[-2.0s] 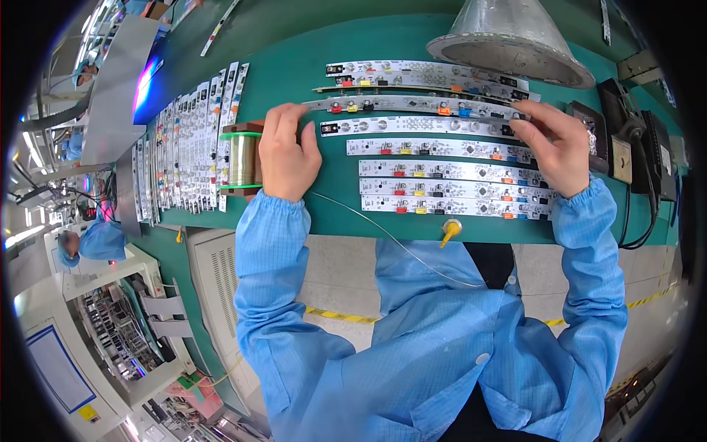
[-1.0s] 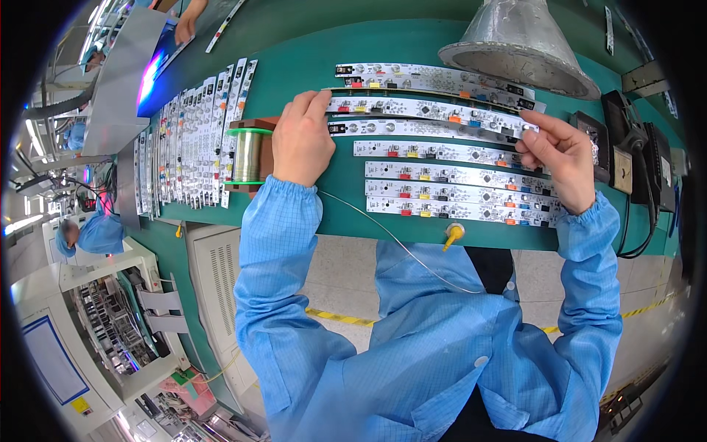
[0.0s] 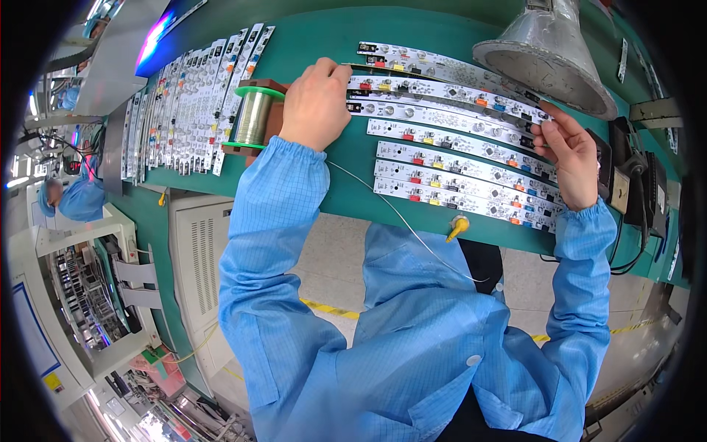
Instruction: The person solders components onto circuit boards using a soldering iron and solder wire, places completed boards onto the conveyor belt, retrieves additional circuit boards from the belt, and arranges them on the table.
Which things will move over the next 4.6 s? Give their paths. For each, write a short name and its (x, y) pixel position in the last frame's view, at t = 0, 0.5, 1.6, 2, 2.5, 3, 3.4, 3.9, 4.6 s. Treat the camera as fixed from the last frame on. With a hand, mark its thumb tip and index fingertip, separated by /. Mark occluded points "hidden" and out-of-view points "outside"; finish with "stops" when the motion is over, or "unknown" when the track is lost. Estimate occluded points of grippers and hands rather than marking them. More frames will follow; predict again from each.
long white circuit board: (451, 92) (451, 104) (440, 97) (448, 96) (440, 83) (460, 63) (475, 64) stops
long white circuit board: (447, 111) (449, 114) (440, 108) (447, 107) (439, 94) (447, 82) stops
left hand: (338, 94)/(345, 74) (335, 107)/(341, 94) (325, 105)/(332, 88) (340, 89)/(347, 69) (341, 79)/(329, 53) (381, 79)/(383, 49) (398, 85)/(397, 57) (406, 88)/(400, 58) (395, 83)/(392, 56)
right hand: (547, 122)/(539, 104) (549, 133)/(542, 114) (540, 126)/(533, 109) (531, 143)/(538, 117) (531, 130)/(525, 114) (558, 148)/(553, 127) (576, 165)/(572, 138) (579, 174)/(574, 150) (578, 188)/(579, 163)

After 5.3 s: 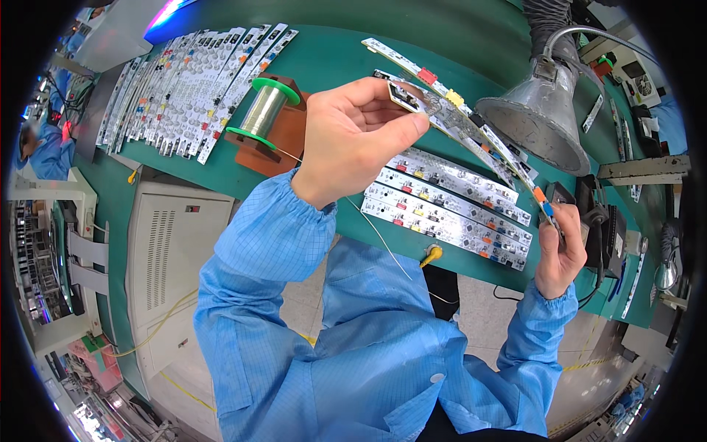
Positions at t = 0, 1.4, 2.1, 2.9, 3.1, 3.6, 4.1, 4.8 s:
long white circuit board: (470, 113) (471, 127) (487, 133) (549, 130) (543, 141) (510, 150) (498, 162) (411, 107)
long white circuit board: (458, 127) (454, 124) (458, 127) (444, 120) (434, 133) (433, 142) (439, 153) (439, 153)
left hand: (423, 123)/(422, 97) (419, 116)/(418, 92) (419, 123)/(419, 96) (367, 97)/(377, 78) (362, 89)/(370, 89) (364, 100)/(357, 98) (369, 114)/(358, 95) (273, 81)/(303, 64)
right hand: (546, 226)/(548, 207) (542, 242)/(544, 224) (547, 242)/(548, 224) (576, 264)/(581, 240) (574, 259)/(577, 239) (563, 253)/(564, 235) (560, 244)/(561, 227) (528, 232)/(551, 186)

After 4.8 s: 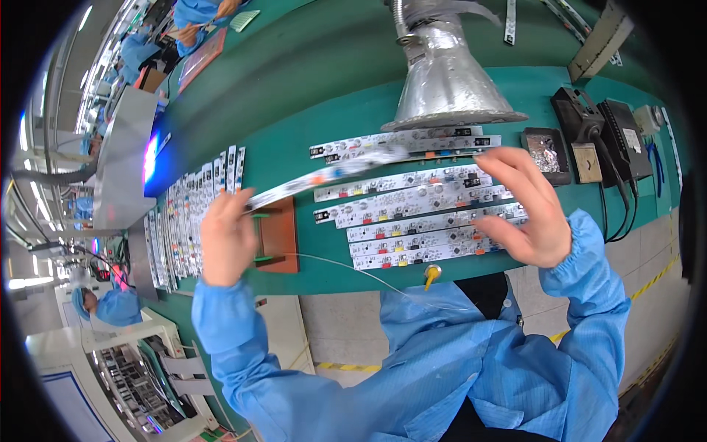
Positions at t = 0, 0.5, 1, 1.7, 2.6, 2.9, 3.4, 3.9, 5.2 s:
long white circuit board: (342, 170) (360, 71) (383, 112) (368, 118) (357, 123) stops
soldering iron with black handle: (602, 149) (602, 149) (602, 149) (604, 159) (560, 203) (567, 221) (554, 248) (550, 236) (546, 231)
thin silver solder wire: (370, 275) (370, 275) (370, 275) hidden (375, 282) (375, 304) (405, 296) (407, 284) (408, 284)
left hand: (240, 217)/(249, 194) (280, 120)/(283, 109) (303, 125)/(312, 116) (311, 138)/(310, 128) (447, 314)/(445, 302) (460, 328)/(462, 319) (504, 308)/(508, 297) (487, 273)/(483, 276) (490, 266)/(489, 264)
right hand: (495, 220)/(487, 165) (557, 230)/(563, 205) (599, 171)/(594, 156) (598, 144)/(593, 132) (557, 230)/(560, 210) (558, 262)/(571, 232) (532, 291)/(562, 274) (572, 254)/(568, 236) (570, 237)/(561, 226)

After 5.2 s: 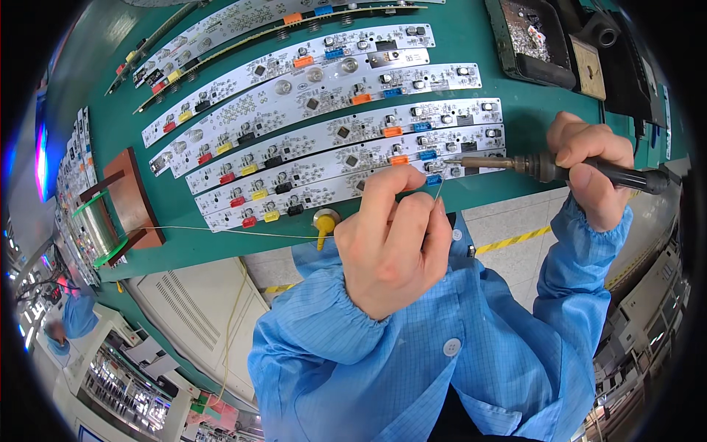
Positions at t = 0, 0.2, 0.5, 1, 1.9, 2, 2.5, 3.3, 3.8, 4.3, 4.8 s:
long white circuit board: (351, 188) (351, 188) (351, 188) (351, 188) (332, 188) (331, 189) (332, 205) stops
soldering iron with black handle: (544, 168) (544, 167) (549, 166) (584, 118) (558, 102) (561, 103) (456, 181) (429, 192) (400, 214) (393, 202) (393, 202)
thin silver solder wire: (298, 236) (297, 236) (299, 235) (277, 244) (246, 250) (246, 250) (252, 235) (264, 237) (235, 252) stops
left hand: (432, 205)/(429, 206) (430, 202)/(428, 204) (431, 208)/(428, 209) (439, 249)/(437, 244) (214, 219)/(204, 211) (214, 220)/(207, 215) (368, 284)/(360, 276) (400, 281)/(391, 281) (384, 291)/(379, 284) (380, 285)/(379, 272) (379, 288)/(378, 273)
right hand: (576, 183)/(561, 157) (577, 184)/(562, 159) (583, 187)/(566, 160) (566, 186)/(588, 125) (520, 151)/(563, 115) (526, 151)/(567, 116) (434, 226)/(435, 222) (419, 243)/(417, 233) (437, 267)/(428, 217) (429, 237)/(415, 203) (432, 240)/(415, 203)

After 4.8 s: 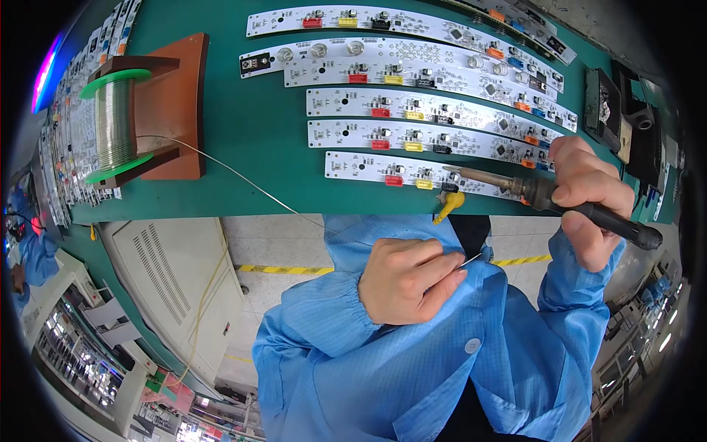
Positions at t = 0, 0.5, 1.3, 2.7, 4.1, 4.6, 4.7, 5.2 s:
long white circuit board: (466, 182) (466, 182) (466, 182) (497, 203) (489, 261) hidden hidden hidden
soldering iron with black handle: (540, 193) (537, 191) (538, 189) (611, 213) (623, 198) (613, 170) (607, 166) (601, 156)
thin silver solder wire: (295, 211) (294, 211) (294, 211) (424, 278) stops
left hand: (455, 274)/(460, 259) (455, 272)/(460, 262) (454, 273)/(460, 263) (302, 201)/(298, 189) (239, 316)/(218, 288) unknown
right hand: (565, 227)/(562, 198) (571, 222)/(562, 196) (571, 220)/(561, 191) (572, 221)/(612, 228) (592, 221)/(625, 213) (589, 197)/(616, 184) (584, 194)/(611, 180) (575, 179)/(599, 162)

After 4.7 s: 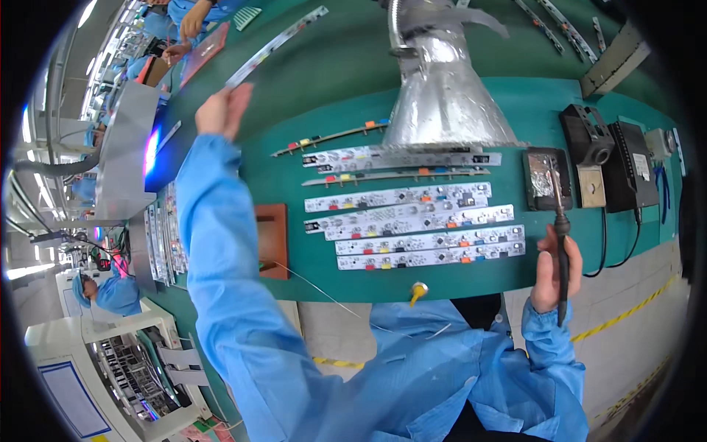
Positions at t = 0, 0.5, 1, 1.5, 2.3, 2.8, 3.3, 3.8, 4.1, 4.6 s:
soldering iron with black handle: (561, 225) (549, 221) (546, 230) (551, 233) (547, 279) (540, 274) (538, 262) (538, 262) (540, 261) (567, 228)
thin silver solder wire: (345, 307) (345, 307) (345, 307) (335, 306) (396, 285) (397, 286) (390, 290) (386, 292) (385, 292) (363, 317)
left hand: (227, 88)/(235, 89) (317, 245)/(312, 247) (344, 282)/(341, 282) (432, 349)/(433, 340) (469, 297)/(475, 286) (469, 285)/(464, 287) (474, 283)/(468, 282) (475, 284)/(471, 282) (472, 284)/(469, 284) (382, 297)/(381, 286)
right hand: (544, 259)/(567, 236) (533, 251)/(546, 228) (526, 260)/(541, 239) (530, 264)/(549, 242) (559, 298)/(561, 278) (552, 286)/(552, 272) (556, 271)/(549, 258) (556, 273)/(550, 259) (561, 272)/(553, 258) (560, 258)/(569, 231)

